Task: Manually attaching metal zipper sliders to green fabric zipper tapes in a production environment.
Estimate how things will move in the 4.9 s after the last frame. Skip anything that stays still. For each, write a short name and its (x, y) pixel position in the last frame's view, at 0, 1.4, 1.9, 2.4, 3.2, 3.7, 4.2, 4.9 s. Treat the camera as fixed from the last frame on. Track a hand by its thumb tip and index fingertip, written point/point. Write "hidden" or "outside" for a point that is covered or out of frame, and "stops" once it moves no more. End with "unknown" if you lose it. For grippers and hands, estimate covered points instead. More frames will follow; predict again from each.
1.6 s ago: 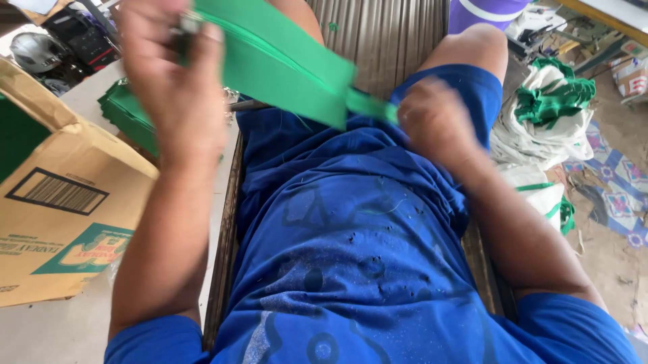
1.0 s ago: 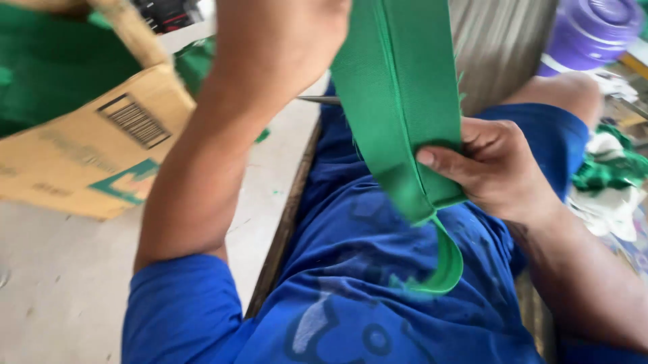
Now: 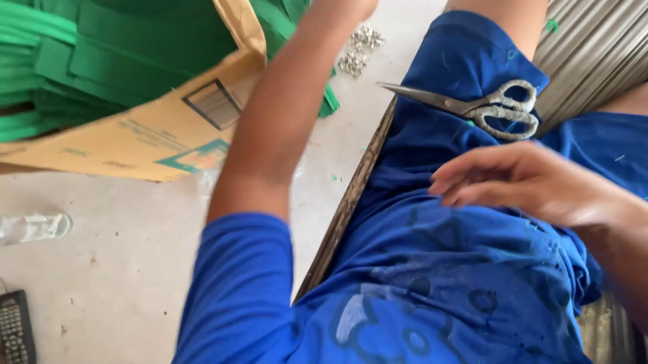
green fabric zipper panel: hidden hidden hidden outside (561, 237) (484, 193) (498, 193) (574, 246)
left hand: (327, 41)/(330, 32) (615, 181)/(605, 179) outside outside outside outside outside outside

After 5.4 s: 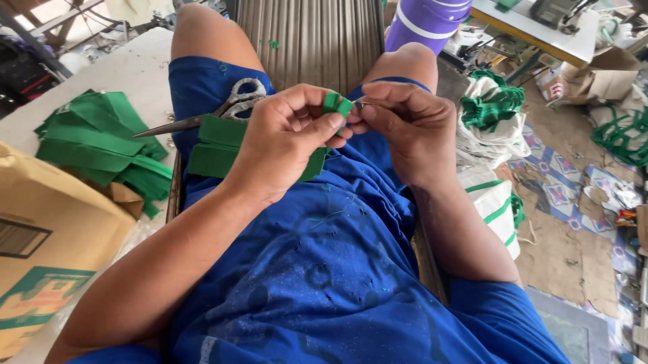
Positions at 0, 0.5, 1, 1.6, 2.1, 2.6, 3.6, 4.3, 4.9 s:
green fabric zipper panel: (231, 149) (202, 143) (269, 154) (271, 159) (200, 148) (213, 145) (258, 157) (206, 149) (252, 154)
small metal zipper slider: (358, 104) (340, 106) (390, 117) (394, 129) (351, 119) (351, 115) (380, 122) (339, 120) (374, 123)
left hand: (343, 119)/(345, 108) (332, 123)/(340, 111) (386, 124)/(387, 128) (392, 136)/(391, 137) (337, 135)/(318, 129) (336, 122)/(337, 118) (372, 127)/(371, 128) (324, 126)/(330, 126) (366, 129)/(369, 130)
right hand: (365, 109)/(367, 91) (340, 114)/(352, 109) (389, 126)/(400, 121) (394, 138)/(391, 125) (352, 125)/(357, 120) (353, 122)/(357, 117) (383, 124)/(384, 119) (341, 120)/(348, 117) (377, 124)/(383, 121)

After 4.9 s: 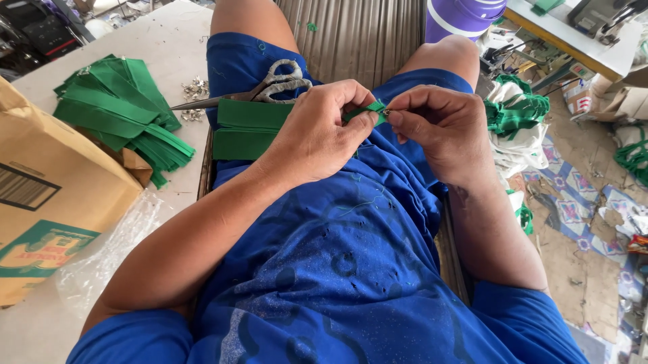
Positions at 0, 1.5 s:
green fabric zipper panel: (257, 131) (216, 117)
small metal zipper slider: (386, 112) (353, 97)
left hand: (376, 116)/(380, 118) (335, 106)/(333, 115)
right hand: (388, 113)/(395, 111) (354, 101)/(358, 94)

